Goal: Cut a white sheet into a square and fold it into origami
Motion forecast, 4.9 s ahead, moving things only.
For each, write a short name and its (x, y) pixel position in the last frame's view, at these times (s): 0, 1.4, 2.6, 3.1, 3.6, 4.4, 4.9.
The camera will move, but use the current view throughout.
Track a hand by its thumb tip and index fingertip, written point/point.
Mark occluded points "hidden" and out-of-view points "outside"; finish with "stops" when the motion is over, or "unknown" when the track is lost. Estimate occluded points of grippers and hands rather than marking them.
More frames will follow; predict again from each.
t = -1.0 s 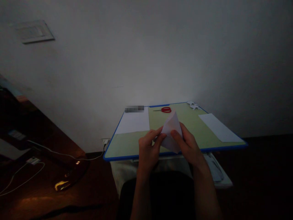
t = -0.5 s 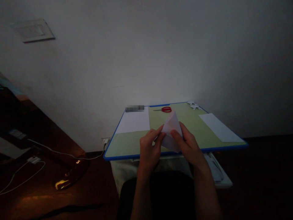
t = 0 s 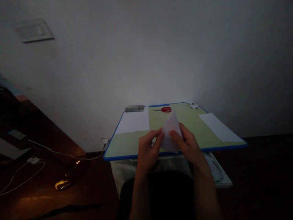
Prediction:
folded white paper: (171, 133) (181, 149) (180, 147) stops
left hand: (164, 134)/(168, 130) (172, 144)/(175, 149) (170, 143)/(175, 145) (170, 142)/(175, 143) (171, 142)/(175, 142) (175, 141)/(179, 134) (174, 141)/(180, 135)
right hand: (170, 131)/(167, 126) (191, 123)/(186, 126) (178, 130)/(180, 128) (180, 131)/(181, 130) stops

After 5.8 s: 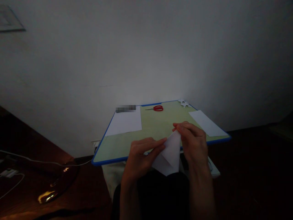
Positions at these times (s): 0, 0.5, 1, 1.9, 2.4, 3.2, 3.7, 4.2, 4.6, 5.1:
folded white paper: (169, 155) (159, 141) (162, 143) (160, 141) (160, 141) (165, 145) (167, 145) (170, 151) (171, 154) (170, 152)
left hand: (164, 147)/(169, 141) (152, 137)/(155, 130) (156, 138)/(160, 132) (151, 135)/(153, 129) (150, 135)/(151, 129) (155, 138)/(156, 127) (159, 139)/(160, 125) (162, 142)/(166, 134) (164, 145)/(168, 139) (162, 144)/(166, 139)
right hand: (176, 127)/(176, 128) (164, 132)/(162, 126) (166, 124)/(165, 134) (162, 128)/(170, 141) (163, 130)/(169, 141) (174, 125)/(169, 133) (174, 124)/(172, 135) (175, 124)/(176, 127) (178, 125)/(179, 129) (177, 123)/(178, 135)

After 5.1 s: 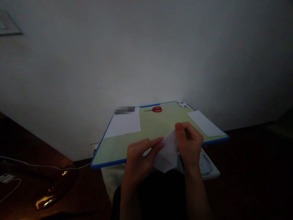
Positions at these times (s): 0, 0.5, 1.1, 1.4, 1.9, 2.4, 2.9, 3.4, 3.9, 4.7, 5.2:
folded white paper: (168, 153) (170, 154) (168, 155) (168, 155) (169, 155) (156, 138) (154, 155) (153, 156) (157, 151) (157, 150) (154, 153)
left hand: (161, 145)/(164, 140) (165, 147)/(170, 142) (163, 146)/(167, 140) (164, 146)/(168, 141) (164, 145)/(169, 140) (147, 136)/(145, 129) (154, 144)/(156, 146) (152, 142)/(152, 147) (125, 132)/(126, 133) (151, 134)/(151, 139) (150, 135)/(147, 150)
right hand: (175, 124)/(176, 136) (178, 123)/(181, 138) (178, 122)/(181, 137) (179, 122)/(182, 138) (180, 122)/(181, 137) (162, 131)/(162, 135) (157, 147)/(161, 152) (157, 147)/(160, 151) (159, 144)/(162, 149) (156, 133)/(160, 141) (153, 136)/(161, 146)

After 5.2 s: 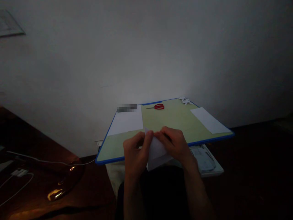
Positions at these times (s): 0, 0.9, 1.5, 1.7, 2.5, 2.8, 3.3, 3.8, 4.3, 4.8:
folded white paper: (157, 150) (144, 142) (153, 139) (153, 139) (159, 139) (166, 133) (156, 142) (153, 144) (140, 146) (134, 142)
left hand: (152, 132)/(150, 148) (132, 131)/(132, 145) (145, 138)/(144, 137) (149, 138)/(151, 138) (149, 139)/(151, 141) (136, 139)/(138, 140) (149, 135)/(148, 134) (150, 135)/(150, 138) (126, 134)/(126, 143) (115, 133)/(116, 142)
right hand: (155, 133)/(163, 143) (162, 132)/(163, 135) (163, 134)/(160, 133) (157, 138)/(155, 136) (161, 136)/(160, 138) (166, 132)/(166, 133) (153, 135)/(152, 135) (155, 134)/(155, 138) (162, 140)/(162, 145) (155, 138)/(152, 129)

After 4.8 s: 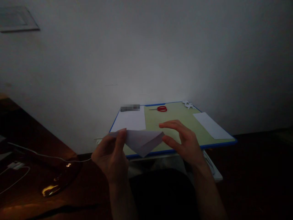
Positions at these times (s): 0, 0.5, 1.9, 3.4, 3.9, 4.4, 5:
folded white paper: (141, 141) (145, 148) (155, 128) (162, 147) (166, 143) (172, 130) (164, 130)
left hand: (124, 130)/(124, 138) (119, 133)/(120, 136) (159, 137)/(154, 127) (153, 138)/(152, 136) (152, 138)/(153, 133) (159, 136)/(164, 130) (160, 134)/(158, 127)
right hand: (162, 138)/(160, 129) (158, 141)/(161, 144) (160, 131)/(159, 119) (177, 131)/(176, 128) (181, 120)/(178, 116) (172, 125)/(181, 110) (166, 128)/(168, 123)

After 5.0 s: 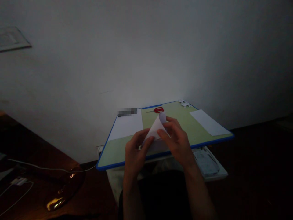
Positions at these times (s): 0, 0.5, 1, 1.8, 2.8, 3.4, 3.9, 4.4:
folded white paper: (157, 134) (155, 134) (153, 135) (148, 139) stops
left hand: (154, 138)/(152, 131) (156, 141)/(148, 126) (151, 137)/(148, 126) (146, 136)/(142, 127) (153, 139)/(135, 120) (153, 138)/(131, 119) (145, 134)/(136, 122) (146, 136)/(136, 123)
right hand: (159, 132)/(161, 127) (157, 133)/(156, 135) (157, 134)/(160, 117) (154, 137)/(155, 133) (154, 135)/(153, 132) (154, 134)/(154, 131) (153, 136)/(152, 132) (153, 137)/(152, 133)

